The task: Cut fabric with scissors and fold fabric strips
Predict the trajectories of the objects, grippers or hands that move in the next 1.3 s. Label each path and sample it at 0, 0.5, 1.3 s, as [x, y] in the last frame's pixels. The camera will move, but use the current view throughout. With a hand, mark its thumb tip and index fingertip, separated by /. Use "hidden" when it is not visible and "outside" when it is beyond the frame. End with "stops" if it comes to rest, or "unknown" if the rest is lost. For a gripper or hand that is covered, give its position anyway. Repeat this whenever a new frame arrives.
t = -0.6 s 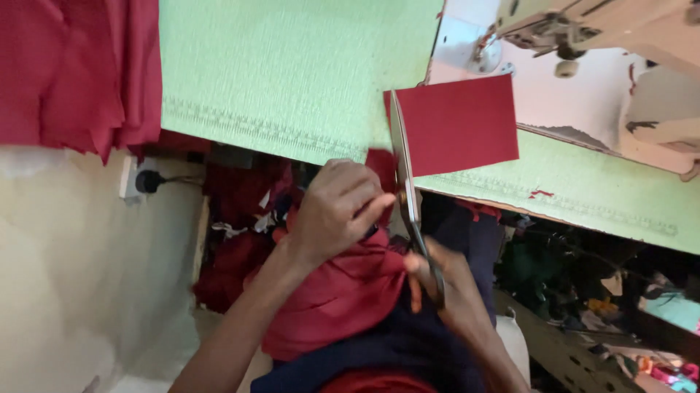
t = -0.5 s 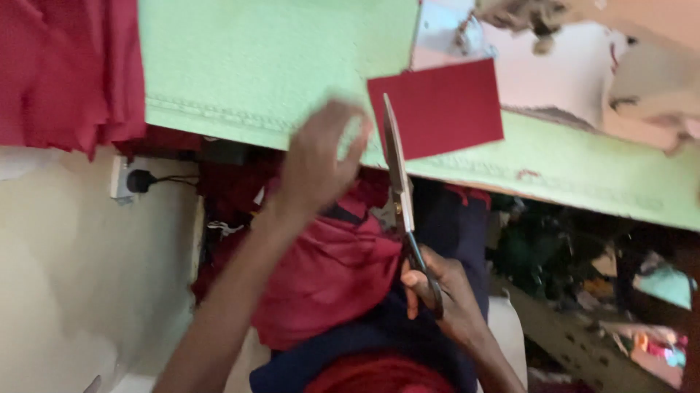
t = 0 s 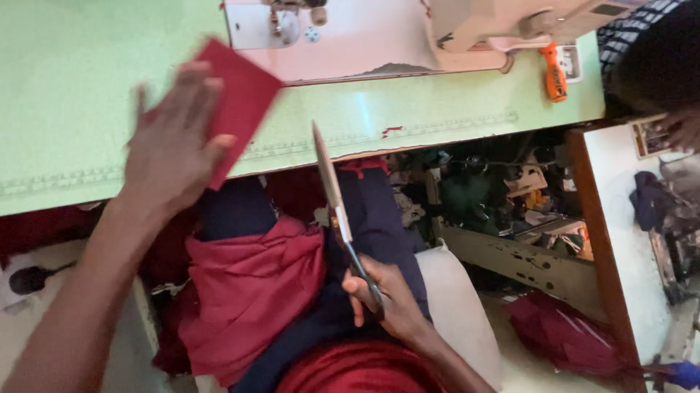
black-handled scissors: [342, 227] [344, 228] [312, 208]
red rectangular fabric piece: [213, 115] [178, 108] [173, 123]
left hand: [229, 132]/[214, 79] [222, 120]/[169, 72] [230, 123]/[169, 86]
right hand: [341, 277]/[349, 292] [361, 266]/[368, 290] [317, 259]/[332, 261]

